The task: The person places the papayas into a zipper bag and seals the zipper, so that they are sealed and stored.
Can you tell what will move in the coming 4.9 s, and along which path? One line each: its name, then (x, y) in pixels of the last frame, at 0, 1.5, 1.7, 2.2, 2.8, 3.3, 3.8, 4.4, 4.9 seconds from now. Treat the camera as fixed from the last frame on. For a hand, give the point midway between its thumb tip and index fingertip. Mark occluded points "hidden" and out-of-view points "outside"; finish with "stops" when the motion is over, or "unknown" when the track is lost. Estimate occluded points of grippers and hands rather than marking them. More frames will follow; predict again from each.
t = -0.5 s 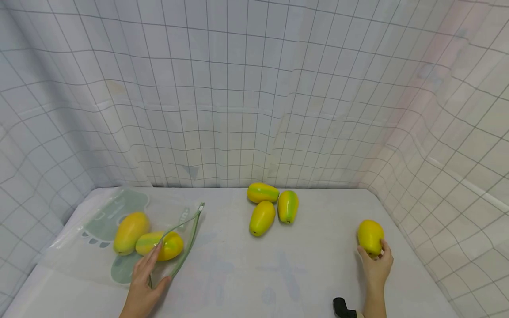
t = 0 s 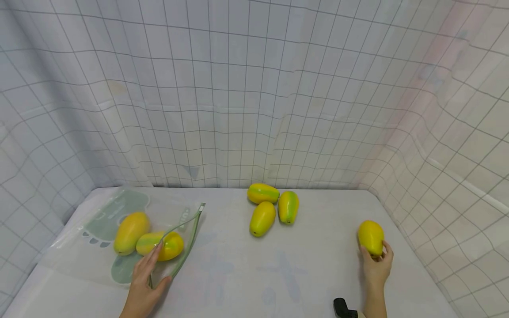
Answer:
yellow papaya: (371, 238) (351, 220) (340, 217) (306, 215) (262, 224) (230, 235) (211, 242) (201, 245) (195, 246)
right hand: (367, 243) (350, 228) (339, 225) (307, 223) (264, 229) (233, 238) (214, 242) (204, 245) (199, 246)

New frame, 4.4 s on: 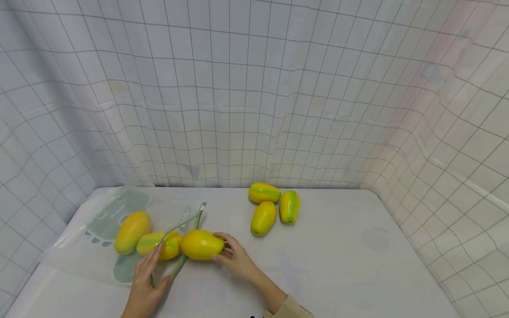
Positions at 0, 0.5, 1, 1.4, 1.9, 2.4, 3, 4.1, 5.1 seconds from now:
yellow papaya: (202, 245) (196, 246) (186, 247) (181, 248) (174, 250) (168, 249) (161, 248) stops
yellow papaya: (132, 232) (130, 231) (127, 228) (126, 227) (125, 225) (125, 222) stops
yellow papaya with green streak: (160, 245) (153, 245) (143, 245) (136, 246) (128, 247) (123, 246) (116, 244) stops
right hand: (205, 244) (200, 245) (190, 246) (183, 245) (176, 247) (174, 247) (170, 246) (214, 222) (283, 207)

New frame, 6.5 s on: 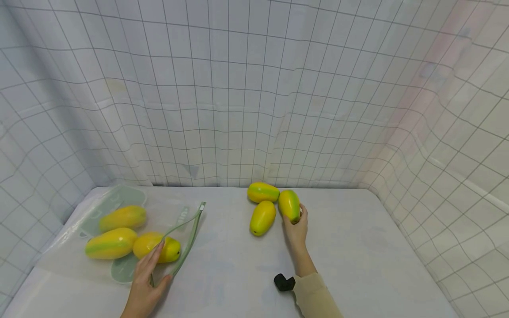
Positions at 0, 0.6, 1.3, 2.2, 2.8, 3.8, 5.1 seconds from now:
yellow papaya with green streak: (289, 206) (291, 206) (293, 200) (253, 206) (221, 226) (199, 249) (179, 251)
right hand: (284, 209) (286, 208) (289, 203) (251, 210) (221, 227) (199, 247) (177, 246)

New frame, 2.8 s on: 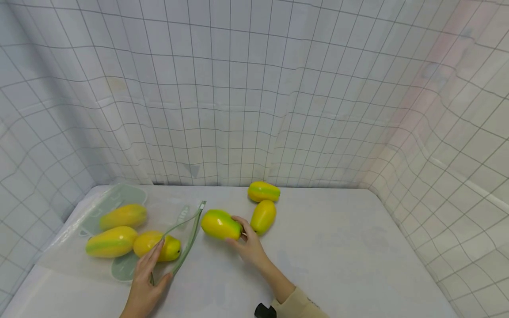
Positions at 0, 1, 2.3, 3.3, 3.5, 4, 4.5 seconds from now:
yellow papaya with green streak: (221, 225) (200, 248) (180, 249) (168, 249) (165, 247) (157, 247) (152, 247)
yellow papaya with green streak: (112, 242) (112, 242) (107, 239) (104, 239) (103, 239) stops
right hand: (222, 226) (200, 246) (178, 245) (175, 245) (173, 245) (166, 245) (163, 246)

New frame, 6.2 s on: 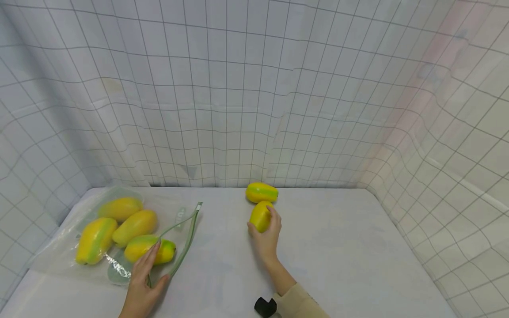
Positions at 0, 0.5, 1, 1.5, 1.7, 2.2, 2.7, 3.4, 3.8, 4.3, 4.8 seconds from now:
yellow papaya: (260, 216) (262, 216) (259, 216) (260, 217) (260, 217) (259, 215) (259, 216) (236, 221) (216, 233) (195, 251) (189, 254)
right hand: (250, 214) (252, 216) (254, 219) (254, 217) (255, 217) (256, 218) (256, 218) (237, 222) (217, 232) (198, 248) (191, 250)

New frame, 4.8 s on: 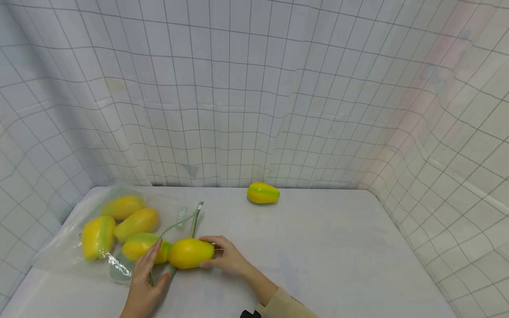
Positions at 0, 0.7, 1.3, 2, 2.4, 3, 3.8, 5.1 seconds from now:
yellow papaya: (191, 254) (178, 254) (172, 252) (165, 252) (160, 252) (153, 250) stops
yellow papaya with green streak: (98, 238) (97, 237) (94, 237) (89, 234) (86, 234) (81, 231) stops
right hand: (192, 249) (178, 250) (172, 248) (171, 247) (170, 248) (164, 248) (183, 236) (261, 186)

